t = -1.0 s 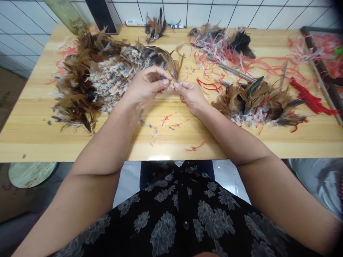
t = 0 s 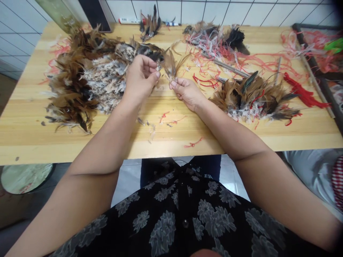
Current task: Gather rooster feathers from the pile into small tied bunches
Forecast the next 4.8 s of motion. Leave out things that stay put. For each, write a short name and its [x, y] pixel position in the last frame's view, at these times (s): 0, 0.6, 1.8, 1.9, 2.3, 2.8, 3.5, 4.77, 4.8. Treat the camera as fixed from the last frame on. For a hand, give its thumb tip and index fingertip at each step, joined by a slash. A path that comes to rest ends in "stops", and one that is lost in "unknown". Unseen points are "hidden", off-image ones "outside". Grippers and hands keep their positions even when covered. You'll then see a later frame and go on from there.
small bunch of brown rooster feathers: [171, 67] [171, 70] [161, 65] [161, 64] [161, 64] [161, 64] [169, 66] [186, 49] [189, 46]
left hand: [169, 78]/[158, 70] [178, 80]/[164, 85] [174, 75]/[164, 79] [172, 73]/[163, 78] [172, 77]/[165, 78] [171, 76]/[161, 79] [177, 79]/[163, 84] [173, 76]/[163, 76] [171, 74]/[162, 76]
right hand: [156, 80]/[171, 88] [154, 82]/[168, 93] [152, 83]/[169, 89] [153, 80]/[170, 88] [157, 82]/[170, 88] [157, 79]/[170, 87] [158, 78]/[171, 88] [173, 64]/[177, 76] [176, 63]/[178, 74]

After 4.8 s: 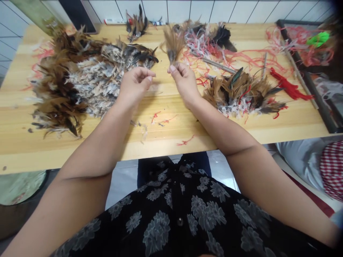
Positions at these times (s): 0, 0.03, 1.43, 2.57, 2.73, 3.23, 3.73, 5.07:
small bunch of brown rooster feathers: [173, 47] [176, 44] [162, 62] [151, 70] [151, 71] [152, 71] [159, 65] [159, 66]
left hand: [161, 75]/[152, 76] [160, 74]/[151, 75] [125, 119]/[128, 122] [149, 82]/[147, 85] [150, 82]/[148, 86] [152, 83]/[152, 86] [146, 82]/[139, 70] [144, 97]/[144, 99]
right hand: [162, 63]/[166, 75] [164, 62]/[167, 73] [168, 79]/[166, 83] [148, 85]/[153, 92] [141, 86]/[154, 93] [138, 84]/[155, 92] [151, 77]/[161, 88] [153, 79]/[161, 89]

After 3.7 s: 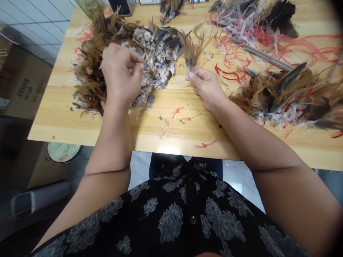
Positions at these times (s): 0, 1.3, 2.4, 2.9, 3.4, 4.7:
small bunch of brown rooster feathers: [191, 54] [190, 55] [178, 67] [179, 67] [179, 71] [167, 68]
dark brown feather: hidden [178, 89] [167, 68] hidden hidden hidden
left hand: [175, 74]/[169, 59] [168, 89]/[167, 91] [178, 76]/[167, 80] [187, 80]/[170, 81] [186, 83]/[174, 88] [179, 75]/[167, 82]
right hand: [179, 68]/[188, 81] [181, 70]/[187, 82] [173, 82]/[178, 90] [170, 84]/[178, 92] [169, 91]/[179, 96] [166, 85]/[177, 91]

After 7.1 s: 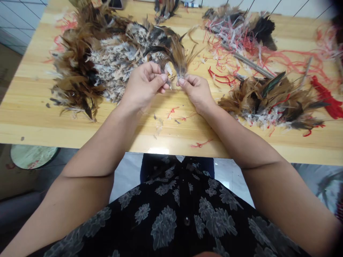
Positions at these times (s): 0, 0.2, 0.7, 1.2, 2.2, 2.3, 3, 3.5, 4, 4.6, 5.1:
small bunch of brown rooster feathers: [180, 61] [176, 65] [174, 67] [179, 60] [186, 58] [185, 58] [175, 67] [174, 70] [174, 69] [181, 61] [180, 62]
thin dark feather: hidden hidden hidden hidden [165, 79] [165, 67] [165, 67] hidden hidden hidden hidden
left hand: [176, 69]/[160, 77] [178, 73]/[159, 77] [180, 75]/[162, 77] [170, 70]/[161, 74] [167, 83]/[152, 84] [166, 79]/[152, 79] [178, 79]/[161, 81] [177, 80]/[160, 82] [169, 70]/[155, 73] [157, 93]/[153, 88] [170, 73]/[154, 72]

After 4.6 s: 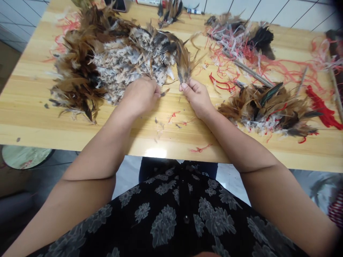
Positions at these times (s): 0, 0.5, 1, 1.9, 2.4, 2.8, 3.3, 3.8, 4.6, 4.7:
small bunch of brown rooster feathers: [184, 67] [182, 68] [178, 73] [175, 72] [176, 75] [173, 76] [170, 79] [168, 77] [194, 58] [193, 57]
left hand: [158, 95]/[155, 91] [172, 77]/[157, 76] [179, 80]/[163, 81] [181, 85]/[167, 84] [183, 90]/[173, 94] [180, 94]/[172, 93] [180, 96]/[174, 95] [180, 93]/[171, 94] [167, 76]/[158, 74] [168, 77]/[161, 73]
right hand: [172, 76]/[181, 92] [171, 79]/[178, 93] [163, 88]/[172, 95] [165, 89]/[171, 97] [165, 94]/[174, 101] [165, 95]/[175, 102] [167, 98]/[175, 103] [165, 99]/[169, 104] [183, 63]/[184, 82] [183, 62]/[184, 82]

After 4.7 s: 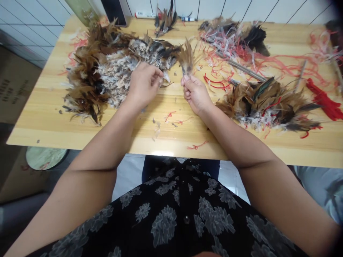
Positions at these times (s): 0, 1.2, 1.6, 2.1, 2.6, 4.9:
small bunch of brown rooster feathers: [186, 60] [175, 67] [175, 71] [173, 74] [174, 73] [181, 41]
left hand: [165, 80]/[158, 77] [177, 80]/[166, 85] [179, 82]/[168, 87] [178, 84]/[164, 86] [179, 82]/[167, 88] [191, 65]/[174, 65]
right hand: [177, 66]/[180, 84] [167, 72]/[175, 91] [161, 80]/[174, 94] [158, 83]/[172, 95] [159, 85]/[174, 97] [181, 62]/[178, 77]

